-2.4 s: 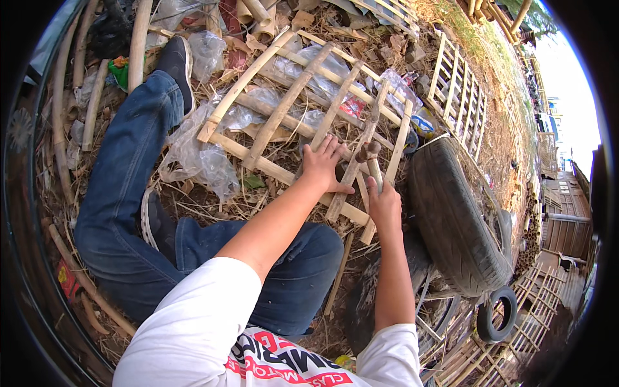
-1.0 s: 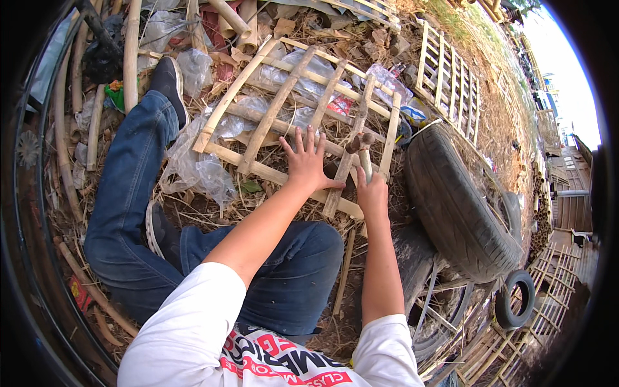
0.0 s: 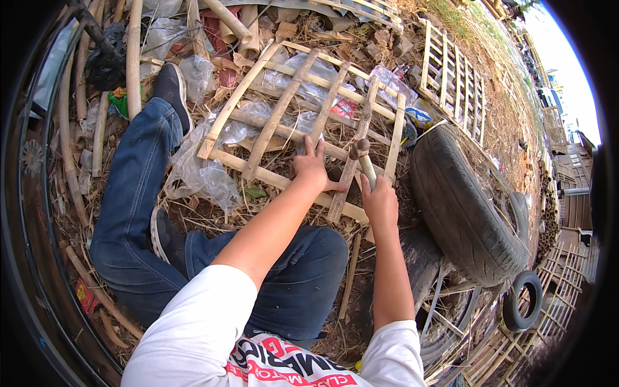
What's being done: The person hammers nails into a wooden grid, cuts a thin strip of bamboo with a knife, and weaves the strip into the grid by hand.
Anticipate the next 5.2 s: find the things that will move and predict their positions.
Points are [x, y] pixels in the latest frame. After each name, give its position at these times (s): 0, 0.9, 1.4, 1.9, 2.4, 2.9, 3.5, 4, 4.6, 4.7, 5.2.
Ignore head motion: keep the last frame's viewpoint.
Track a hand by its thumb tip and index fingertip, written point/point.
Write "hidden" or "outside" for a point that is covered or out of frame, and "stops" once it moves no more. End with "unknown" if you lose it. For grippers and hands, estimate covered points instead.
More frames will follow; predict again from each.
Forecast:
hammer with pale wooden handle: [367, 165] [371, 163] [370, 158] [370, 163] [371, 158] [372, 163] [387, 142] [369, 163] [380, 160] [370, 168] [375, 161]
right hand: [364, 175]/[375, 188] [368, 174]/[378, 183] [369, 170]/[380, 182] [366, 174]/[377, 186] [370, 169]/[380, 178] [367, 174]/[378, 184] [383, 155]/[390, 170] [366, 175]/[377, 184] [374, 172]/[383, 182] [366, 180]/[378, 190] [373, 170]/[384, 181]

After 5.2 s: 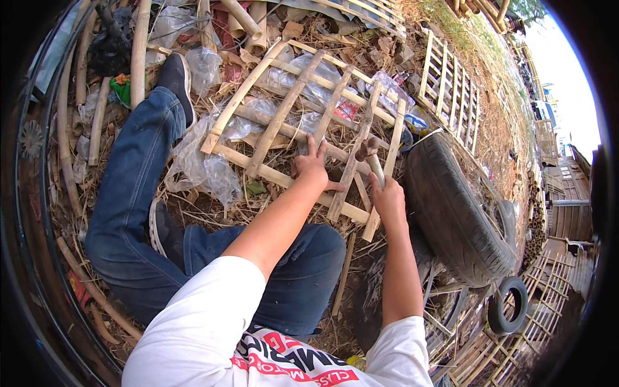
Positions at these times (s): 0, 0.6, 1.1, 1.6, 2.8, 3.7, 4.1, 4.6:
hammer with pale wooden handle: [374, 164] [366, 168] [382, 151] [367, 171] [371, 166] [364, 168] [392, 154] [371, 166]
right hand: [373, 174]/[381, 184] [362, 180]/[374, 190] [380, 163]/[389, 176] [363, 182]/[374, 192] [367, 176]/[376, 187] [362, 180]/[373, 189] [383, 166]/[389, 177] [368, 176]/[376, 186]

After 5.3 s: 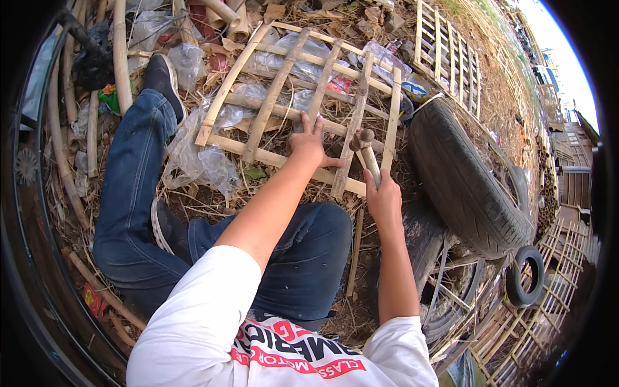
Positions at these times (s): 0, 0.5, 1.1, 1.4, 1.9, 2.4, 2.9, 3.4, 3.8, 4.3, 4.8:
hammer with pale wooden handle: [369, 159] [365, 269] [362, 257] [357, 259] [361, 268] [355, 271] stops
left hand: [342, 168]/[315, 115] [250, 185]/[224, 133] [187, 183]/[169, 152] [187, 182]/[172, 153] [187, 184]/[173, 157] [185, 193]/[174, 168] [178, 186]/[163, 163] [183, 180]/[169, 159] [176, 184]/[163, 163] [178, 187]/[167, 168] [175, 186]/[164, 169]
right hand: [368, 172]/[378, 183] [359, 271]/[354, 276] [351, 265]/[366, 261] [338, 274]/[356, 266] [338, 286]/[356, 274] outside unknown

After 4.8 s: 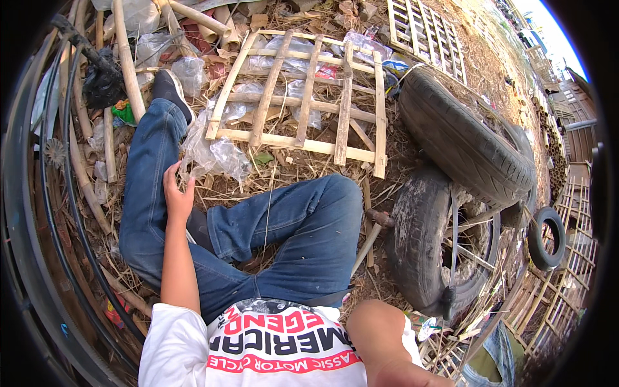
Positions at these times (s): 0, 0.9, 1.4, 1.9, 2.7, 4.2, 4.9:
right hand: outside outside outside [338, 295]/[345, 297] [357, 278]/[363, 275] [348, 253]/[363, 246] [363, 251]/[370, 242]

